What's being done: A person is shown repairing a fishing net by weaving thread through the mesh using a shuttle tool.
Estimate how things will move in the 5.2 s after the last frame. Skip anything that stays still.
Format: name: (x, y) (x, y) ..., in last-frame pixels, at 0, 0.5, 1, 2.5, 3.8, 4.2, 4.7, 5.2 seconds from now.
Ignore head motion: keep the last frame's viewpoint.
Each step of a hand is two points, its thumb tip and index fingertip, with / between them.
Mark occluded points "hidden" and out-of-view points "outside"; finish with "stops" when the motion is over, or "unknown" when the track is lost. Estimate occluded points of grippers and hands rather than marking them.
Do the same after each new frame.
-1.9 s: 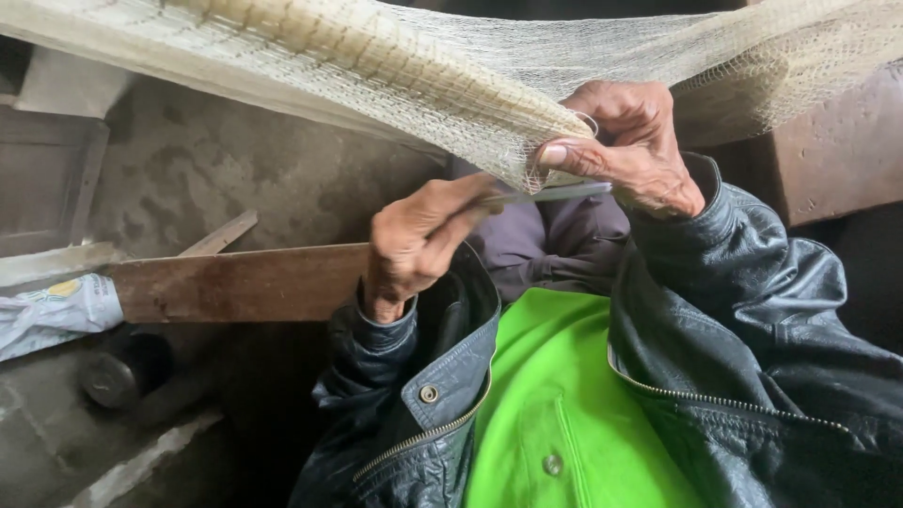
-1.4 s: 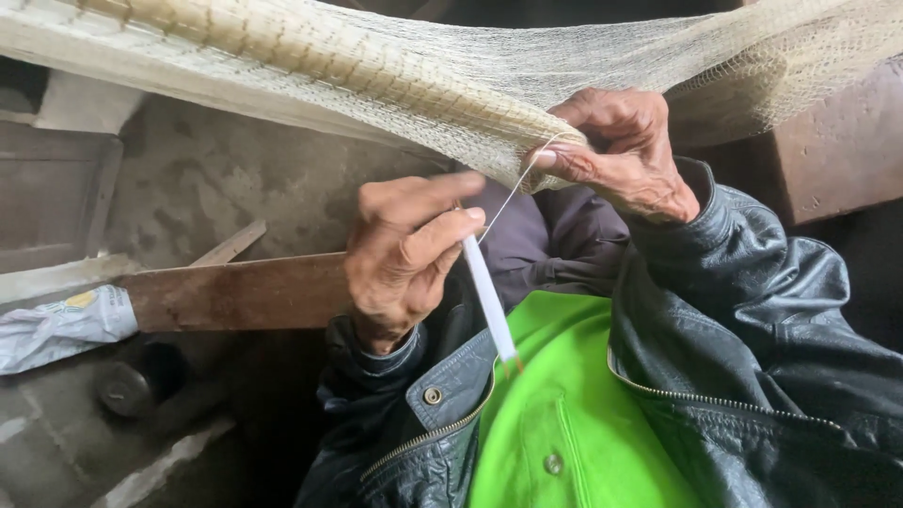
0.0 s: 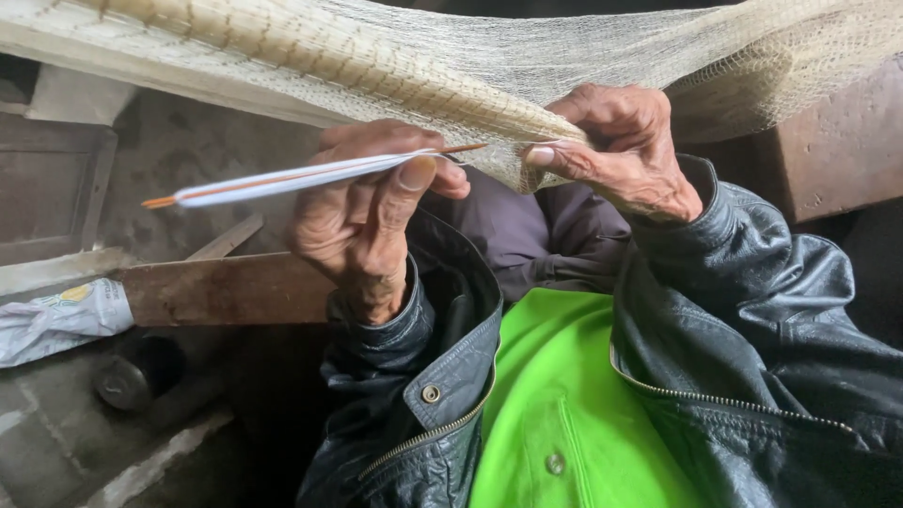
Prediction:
netting shuttle with white thread: (313, 175) (313, 165) (428, 160) (420, 230) (378, 245) (405, 214) (430, 193) (418, 175)
cream fishing net: (473, 102) (475, 105) (472, 117) (505, 97) (505, 56) (507, 101) (509, 118) (515, 71)
left hand: (417, 168)/(410, 141) (424, 165)/(420, 146) (477, 188)/(457, 179) (448, 221)/(460, 171) (461, 199)/(449, 203) (483, 180)/(475, 180) (512, 154)/(511, 160) (497, 149)/(481, 149)
right hand: (529, 162)/(532, 144) (526, 161)/(529, 143) (528, 167)/(528, 141) (599, 137)/(573, 112) (685, 42)/(673, 13) (636, 129)/(585, 139) (588, 170)/(538, 158) (596, 57)/(580, 66)

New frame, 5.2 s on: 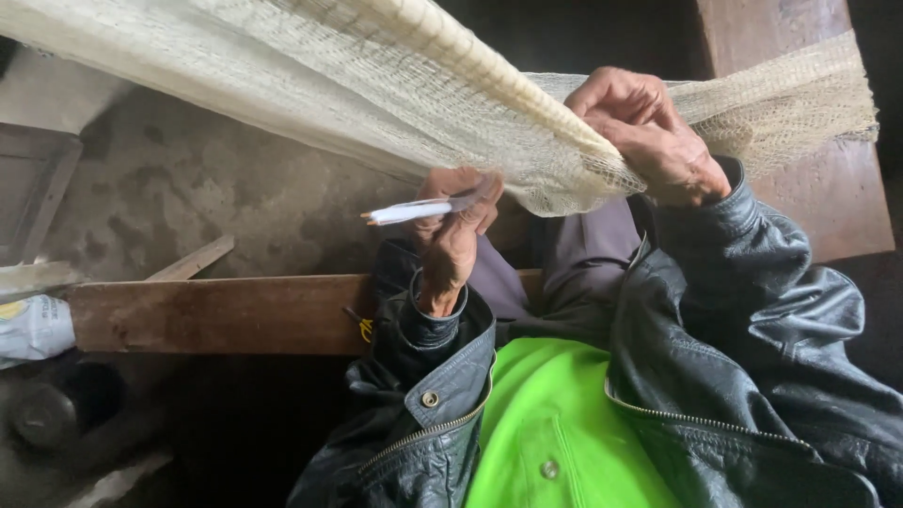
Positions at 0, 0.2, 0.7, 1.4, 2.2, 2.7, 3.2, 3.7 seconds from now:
cream fishing net: (515, 127) (515, 128) (526, 126) (486, 150) (485, 148) (481, 155) (490, 132) (472, 167)
left hand: (494, 192)/(479, 191) (488, 189)/(473, 190) (492, 204)/(475, 209) (500, 205)/(492, 210) (497, 204)/(467, 211) (502, 201)/(485, 209) (489, 193)/(464, 204) (504, 216)/(501, 195)
right hand: (587, 123)/(571, 128) (586, 114)/(577, 113) (615, 85)/(613, 81) (542, 168)/(529, 167) (553, 149)/(543, 147) (544, 170)/(508, 158) (563, 127)/(551, 122) (519, 180)/(494, 178)

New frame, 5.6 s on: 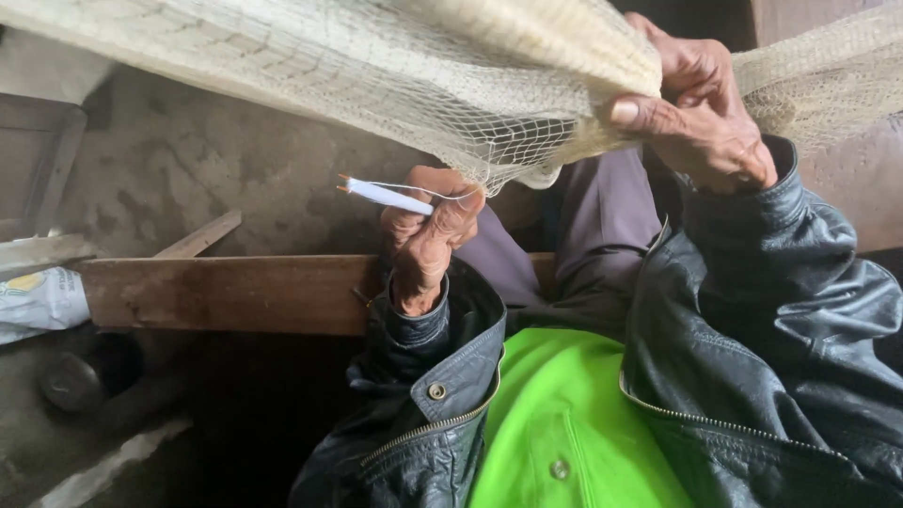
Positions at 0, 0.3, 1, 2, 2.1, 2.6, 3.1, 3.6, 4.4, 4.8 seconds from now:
netting shuttle with white thread: (398, 199) (401, 201) (423, 213) (430, 196) (436, 199) (398, 250) (388, 263) (437, 270) (420, 223) (424, 226)
cream fishing net: (515, 92) (513, 100) (510, 123) (512, 121) (512, 121) (513, 117) (508, 116) (512, 113) (512, 120) (515, 135)
left hand: (476, 200)/(463, 200) (479, 204)/(465, 203) (505, 213)/(492, 212) (509, 209)/(502, 199) (508, 207)/(499, 203) (481, 225)/(472, 229) (480, 219)/(474, 225) (503, 205)/(470, 195) (493, 183)/(481, 171) (497, 186)/(485, 177)
right hand: (613, 116)/(605, 89) (605, 178)/(593, 130) (547, 185)/(545, 150) (539, 183)/(553, 143) (537, 184)/(558, 151) (538, 181)/(577, 154) (535, 174)/(564, 147) (531, 169)/(565, 151) (543, 181)/(580, 157) (542, 181)/(567, 157)

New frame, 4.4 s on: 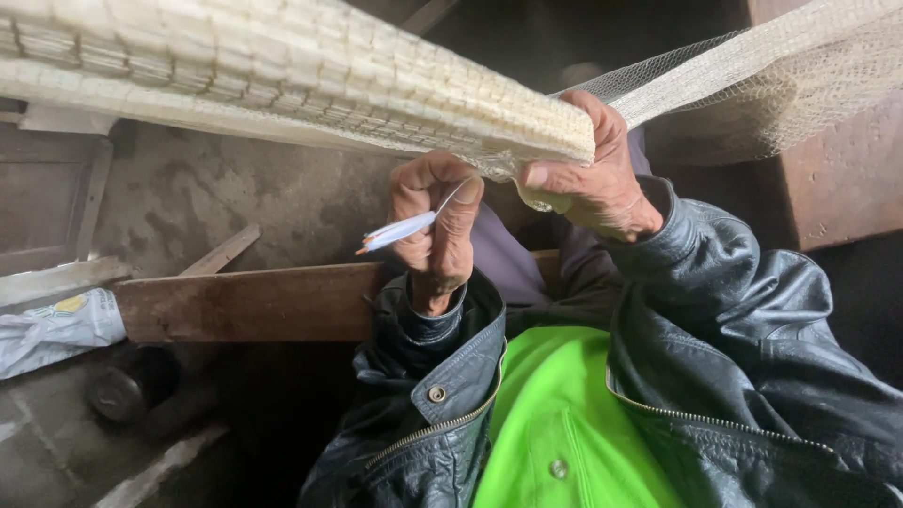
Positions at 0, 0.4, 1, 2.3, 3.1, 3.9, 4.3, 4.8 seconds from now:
netting shuttle with white thread: (404, 229) (408, 232) (407, 281) (404, 274) (426, 283) (423, 293) (399, 294) (398, 283)
cream fishing net: (487, 120) (492, 134) (491, 136) (483, 147) (482, 149) (478, 148) (482, 159) (481, 164)
left hand: (472, 184)/(460, 173) (478, 187)/(465, 178) (460, 251)/(470, 255) (480, 221)/(462, 210) (487, 215)/(493, 195) (483, 214)/(480, 215) (482, 225)/(480, 227) (474, 226)/(469, 227)
right hand: (524, 178)/(561, 151) (524, 178)/(548, 152) (509, 185)/(553, 156) (497, 188)/(544, 176) (504, 191)/(545, 178) (506, 185)/(551, 172) (509, 202)/(551, 180) (507, 215)/(546, 189)

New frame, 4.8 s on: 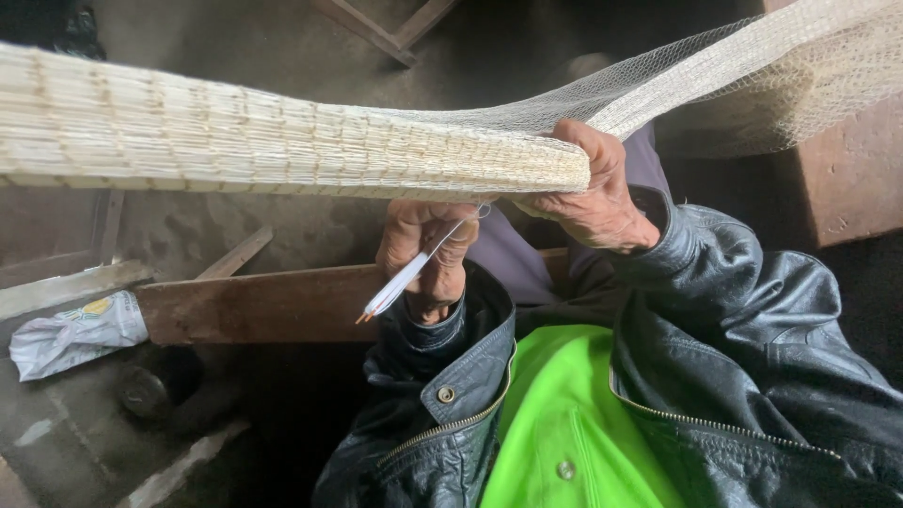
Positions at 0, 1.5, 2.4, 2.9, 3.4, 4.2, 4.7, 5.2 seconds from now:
netting shuttle with white thread: (399, 282) (400, 280) (412, 293) (416, 292) (431, 299) (409, 282) (374, 295) (413, 298)
left hand: (474, 225)/(470, 225) (464, 239)/(458, 222) (437, 252)/(469, 215) (391, 235)/(462, 204) (442, 230)/(484, 248) (457, 224)/(470, 227) (453, 223)/(448, 229) (441, 215)/(433, 235)
right hand: (508, 212)/(546, 185) (507, 209)/(547, 182) (509, 210)/(554, 185) (522, 196)/(560, 185) (515, 204)/(546, 191) (523, 211)/(557, 191) (547, 226)/(561, 191) (519, 218)/(556, 188)

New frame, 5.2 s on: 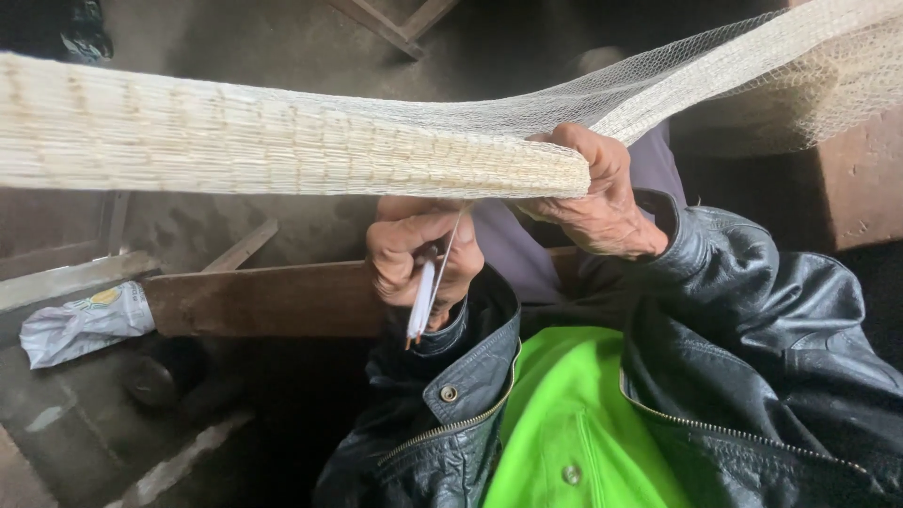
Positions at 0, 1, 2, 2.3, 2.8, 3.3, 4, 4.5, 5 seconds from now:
netting shuttle with white thread: (422, 299) (412, 300) (452, 273) (448, 274) (391, 278) (384, 277) (404, 270) (405, 292) (403, 300)
cream fishing net: (480, 164) (474, 162) (466, 175) (467, 169) (462, 172) (463, 164) (460, 172) (464, 174) (462, 182)
left hand: (451, 216)/(443, 236) (468, 216)/(440, 252) (477, 240)/(446, 259) (469, 237)/(439, 255) (449, 247)/(415, 257) (456, 244)/(422, 245) (456, 242)/(445, 234) (459, 246)/(444, 236) (453, 241)/(434, 233)
right hand: (532, 220)/(570, 190) (489, 194)/(533, 182) (482, 217)/(531, 199) (473, 219)/(529, 199) (475, 219)/(520, 200) (474, 211)/(527, 196) (471, 218)/(519, 204) (471, 222)/(522, 204) (485, 223)/(538, 207)

